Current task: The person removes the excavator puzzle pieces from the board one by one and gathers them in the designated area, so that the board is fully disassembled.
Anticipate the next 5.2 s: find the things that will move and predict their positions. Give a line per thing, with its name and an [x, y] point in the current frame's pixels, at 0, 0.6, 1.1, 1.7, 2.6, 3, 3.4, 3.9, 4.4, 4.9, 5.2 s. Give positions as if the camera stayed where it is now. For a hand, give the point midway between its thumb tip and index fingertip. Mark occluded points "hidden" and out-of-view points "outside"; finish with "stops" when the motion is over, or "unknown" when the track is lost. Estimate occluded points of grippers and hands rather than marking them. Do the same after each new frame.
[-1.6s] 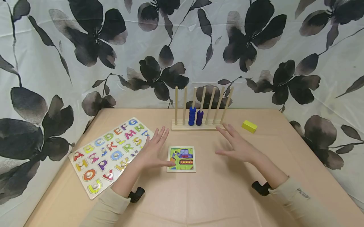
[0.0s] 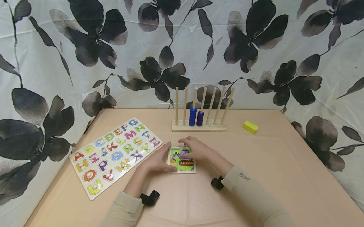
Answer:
green excavator puzzle corner piece with arm: [175, 152] [175, 152] [175, 152] [175, 152] [175, 151] [175, 150] [177, 149] [186, 148] [201, 147] [208, 148] [209, 148]
right hand: [177, 150] [172, 154] [172, 155] [173, 155] [172, 153] [172, 153] [175, 152] [185, 149] [200, 148] [208, 149] [208, 149]

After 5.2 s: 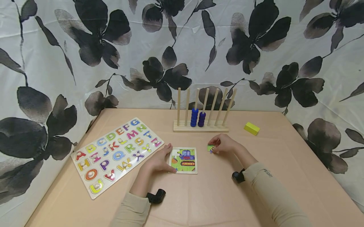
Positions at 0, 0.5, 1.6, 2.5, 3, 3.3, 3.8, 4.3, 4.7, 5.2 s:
right hand: [210, 149] [210, 148] [186, 151] [179, 155] [179, 155] [179, 155] [181, 154] [181, 154] [181, 154] [186, 152]

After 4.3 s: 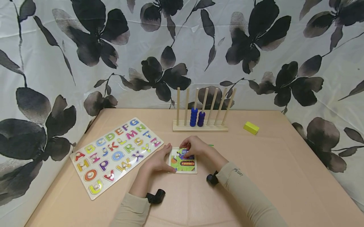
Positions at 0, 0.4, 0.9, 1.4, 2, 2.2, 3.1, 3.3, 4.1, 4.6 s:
green and blue excavator puzzle edge piece: [184, 151] [184, 152] [188, 150] [202, 148] [221, 148] stops
right hand: [180, 154] [181, 154] [186, 152] [202, 150] [222, 149] [224, 150] [222, 149] [220, 148] [201, 149] [190, 153]

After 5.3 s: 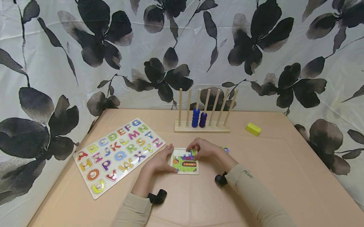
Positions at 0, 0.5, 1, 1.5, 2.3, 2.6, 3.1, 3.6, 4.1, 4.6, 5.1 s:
green and blue excavator puzzle corner piece: [193, 153] [193, 153] [192, 152] [194, 151] [219, 148] [229, 148] [237, 150] [236, 150] [236, 151] hidden hidden
right hand: [189, 156] [189, 158] [189, 155] [193, 153] [219, 149] [229, 149] [237, 151] [236, 151] [236, 151] [224, 149] [203, 151]

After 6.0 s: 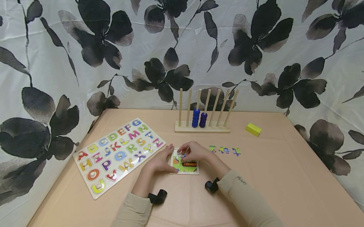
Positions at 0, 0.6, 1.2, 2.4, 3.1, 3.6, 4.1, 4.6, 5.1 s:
green and orange excavator puzzle edge piece: [177, 161] [177, 161] [177, 160] [181, 158] [200, 157] [210, 160] [214, 160] [214, 160] hidden
right hand: [178, 158] [179, 162] [178, 162] [182, 159] [201, 159] [211, 162] [215, 162] [216, 162] [208, 159]

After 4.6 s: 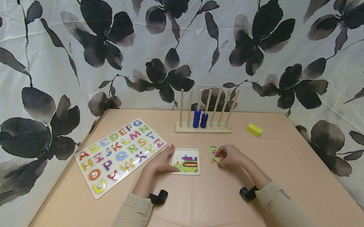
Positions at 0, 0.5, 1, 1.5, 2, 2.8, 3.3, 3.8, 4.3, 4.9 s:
purple and red excavator puzzle center piece: [186, 161] [186, 161] [186, 161] [186, 160] [186, 160] [186, 159] [187, 158] [195, 156] [209, 156] [224, 159]
right hand: [217, 162] [209, 159] [194, 159] [185, 161] [184, 162] [184, 161] [186, 160] [195, 159] [210, 158] [225, 161]

